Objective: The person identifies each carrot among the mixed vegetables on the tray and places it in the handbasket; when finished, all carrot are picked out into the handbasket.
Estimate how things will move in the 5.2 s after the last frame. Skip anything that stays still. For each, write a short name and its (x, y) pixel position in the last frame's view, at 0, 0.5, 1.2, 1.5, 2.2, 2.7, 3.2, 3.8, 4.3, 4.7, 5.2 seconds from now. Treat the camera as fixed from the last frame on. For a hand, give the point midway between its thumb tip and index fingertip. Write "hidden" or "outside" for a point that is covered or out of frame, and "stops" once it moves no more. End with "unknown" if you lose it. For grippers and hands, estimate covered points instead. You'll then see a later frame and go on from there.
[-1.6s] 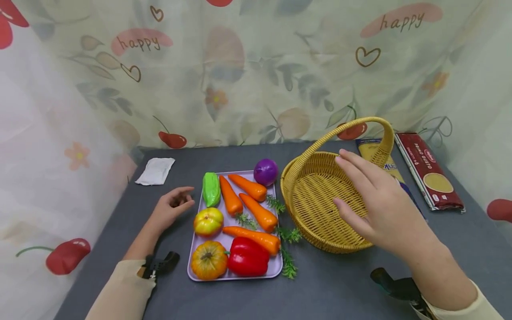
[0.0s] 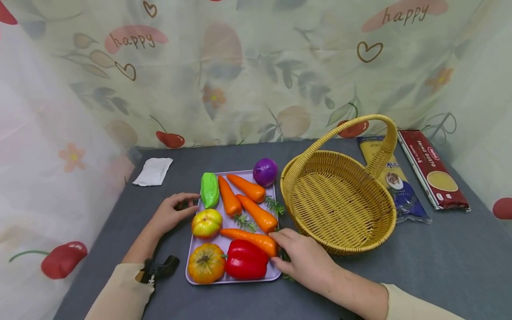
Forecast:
orange carrot with green leaves: (254, 240) (252, 236) (267, 215) (292, 198) (372, 162) (426, 154) (408, 157) (392, 159) (361, 167) (345, 176) (339, 183)
right hand: (269, 245) (269, 241) (291, 227) (317, 215) (397, 182) (448, 172) unknown

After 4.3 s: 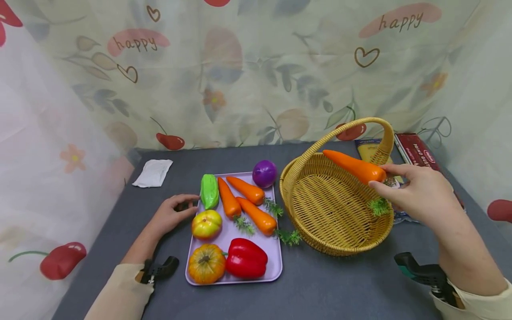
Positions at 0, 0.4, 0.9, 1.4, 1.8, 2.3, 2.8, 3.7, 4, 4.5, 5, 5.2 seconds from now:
orange carrot with green leaves: (358, 168) (343, 178) (337, 185) (337, 189) stops
right hand: (372, 175) (352, 184) (344, 191) (344, 201) (344, 194) (346, 181) (341, 180) (266, 224) (263, 220) (266, 226) (264, 231) (263, 229)

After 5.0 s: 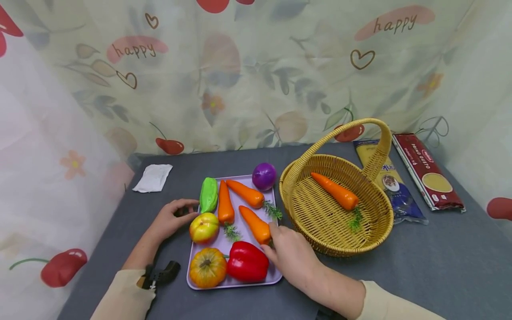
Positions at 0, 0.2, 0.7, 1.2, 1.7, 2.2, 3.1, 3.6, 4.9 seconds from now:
orange carrot with green leaves: (256, 226) (254, 223) (262, 205) (296, 182) (352, 160) (420, 151) (392, 165) (342, 175) (322, 197)
right hand: (265, 233) (264, 231) (274, 220) (311, 198) (369, 180) (435, 170) (404, 172) (351, 182) (331, 205)

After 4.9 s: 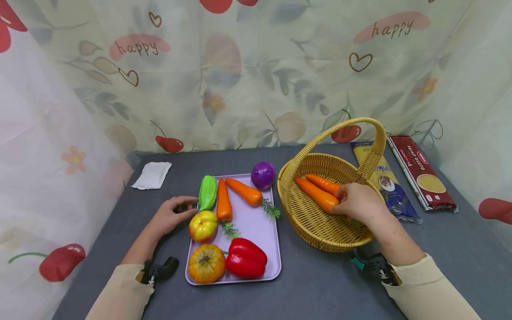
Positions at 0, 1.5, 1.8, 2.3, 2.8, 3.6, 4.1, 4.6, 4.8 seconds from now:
orange carrot with green leaves: (246, 192) (246, 192) (246, 192) (243, 191) (244, 195) (302, 148) (370, 139) (404, 151) (400, 160)
right hand: (328, 204) (283, 191) (247, 197) (247, 196) (252, 206) (314, 167) (388, 159) (418, 168) (408, 176)

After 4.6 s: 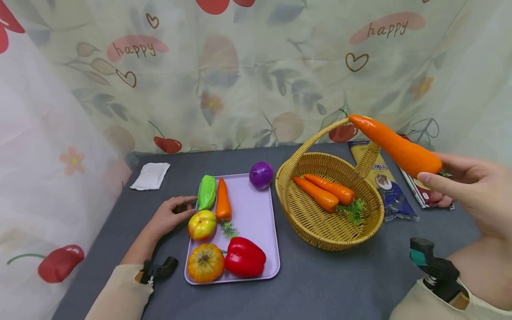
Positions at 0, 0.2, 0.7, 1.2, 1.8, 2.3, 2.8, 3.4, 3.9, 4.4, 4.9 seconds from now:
orange carrot with green leaves: (400, 149) (396, 159) (341, 166) (315, 187) (309, 196) (309, 202) stops
orange carrot with green leaves: (223, 201) (223, 201) (223, 201) (223, 201) (223, 201) (223, 201) (223, 201) (223, 201) (223, 200) (232, 201) (237, 204)
right hand: (413, 166) (404, 174) (352, 177) (322, 189) (321, 200) (328, 181) (311, 175) (241, 205) (227, 217) (240, 213) (249, 217)

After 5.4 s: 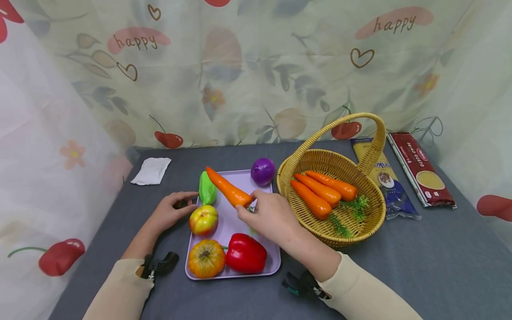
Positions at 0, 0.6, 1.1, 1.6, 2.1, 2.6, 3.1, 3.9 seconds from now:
orange carrot with green leaves: (231, 190) (245, 173) (287, 155) (344, 142) (404, 145) (401, 157) (345, 162) (313, 187)
right hand: (245, 204) (265, 189) (310, 172) (367, 163) (425, 166) (420, 170) (363, 168) (321, 189)

